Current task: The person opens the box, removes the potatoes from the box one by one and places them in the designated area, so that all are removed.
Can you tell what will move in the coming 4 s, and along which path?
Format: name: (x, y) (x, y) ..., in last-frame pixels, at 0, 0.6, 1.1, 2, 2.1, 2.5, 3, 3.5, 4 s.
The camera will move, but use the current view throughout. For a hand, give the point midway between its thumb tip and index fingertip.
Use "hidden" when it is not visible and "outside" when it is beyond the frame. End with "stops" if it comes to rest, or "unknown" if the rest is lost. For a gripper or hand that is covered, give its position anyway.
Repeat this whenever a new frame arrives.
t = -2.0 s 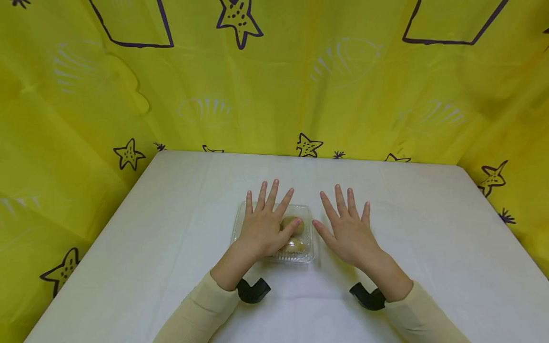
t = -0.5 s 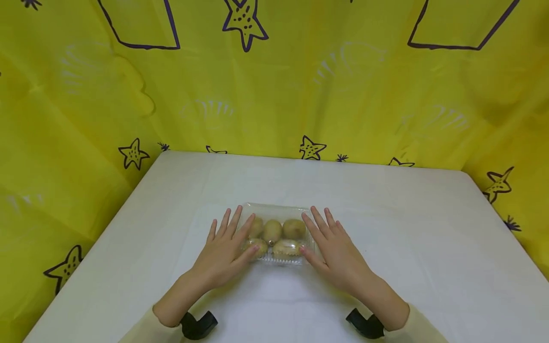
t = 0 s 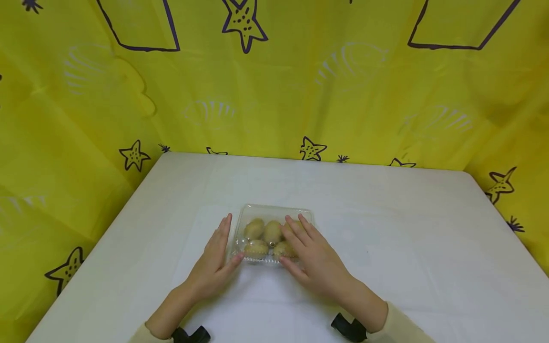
left hand: (240, 236) (234, 234) (234, 235) (237, 239) (237, 242) (236, 253) stops
right hand: (284, 244) (263, 248) (251, 249) (248, 248) (248, 249) (248, 249) (248, 249) (239, 248) (236, 262)

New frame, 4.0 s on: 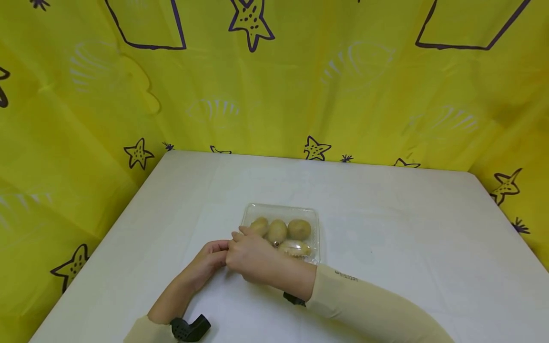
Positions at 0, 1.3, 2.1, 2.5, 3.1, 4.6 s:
right hand: (241, 261) (234, 255) (252, 248) (262, 248) (281, 249) (301, 248)

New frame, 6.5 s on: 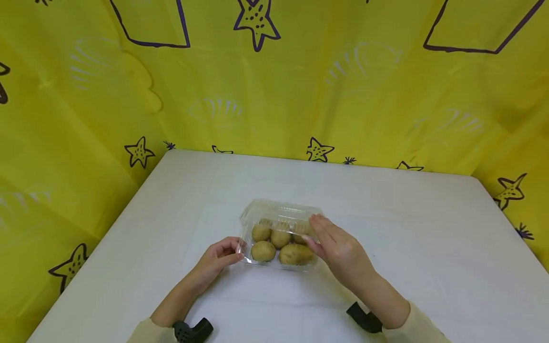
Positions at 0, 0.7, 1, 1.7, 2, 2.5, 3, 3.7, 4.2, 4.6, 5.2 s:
clear plastic hinged box lid: (282, 215) (288, 193) (290, 188) (289, 179) (290, 179) (288, 182) (288, 186) (288, 186) (289, 183) stops
right hand: (314, 230) (322, 191) (321, 187) (320, 191) (319, 196) (318, 201) (317, 205) (318, 205) (321, 206) (332, 203) (319, 215)

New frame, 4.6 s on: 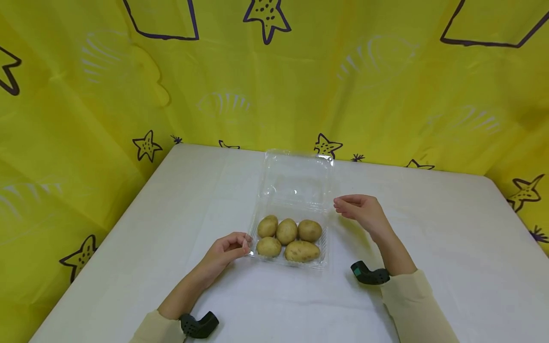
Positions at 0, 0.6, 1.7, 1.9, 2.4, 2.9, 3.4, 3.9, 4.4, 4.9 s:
round brownish potato: (310, 231) (310, 231) (308, 231) (308, 231) (307, 231) (306, 229) (306, 223) (308, 221) (314, 217) (327, 210)
right hand: (340, 201) (327, 212) (317, 235) (318, 236) (317, 241) (314, 239) (306, 227) (308, 223) (315, 219) (329, 212)

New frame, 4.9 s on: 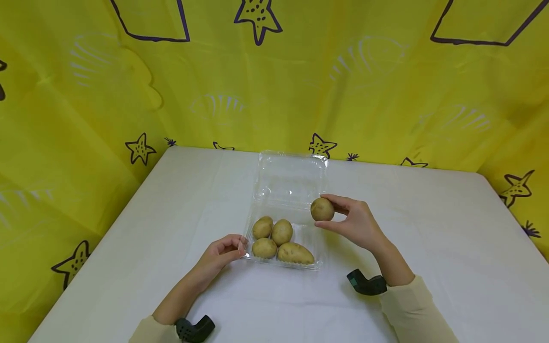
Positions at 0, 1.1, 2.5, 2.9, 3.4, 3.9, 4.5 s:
round brownish potato: (322, 210) (346, 203) (346, 216) (344, 219) (344, 219) (341, 219) (339, 219)
right hand: (323, 212) (346, 205) (347, 217) (344, 221) stops

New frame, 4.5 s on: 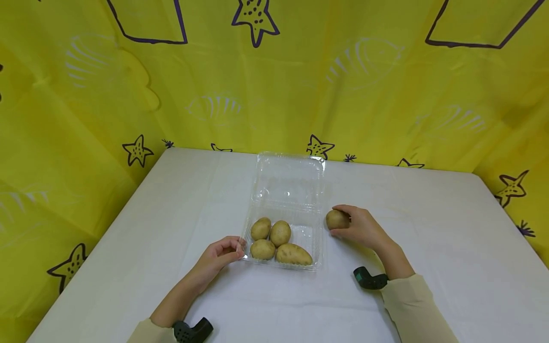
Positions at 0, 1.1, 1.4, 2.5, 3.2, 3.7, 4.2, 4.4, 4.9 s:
right hand: (337, 221) (337, 219) (337, 219) (336, 213) (314, 224) (301, 228) (291, 228) (287, 230) (284, 231)

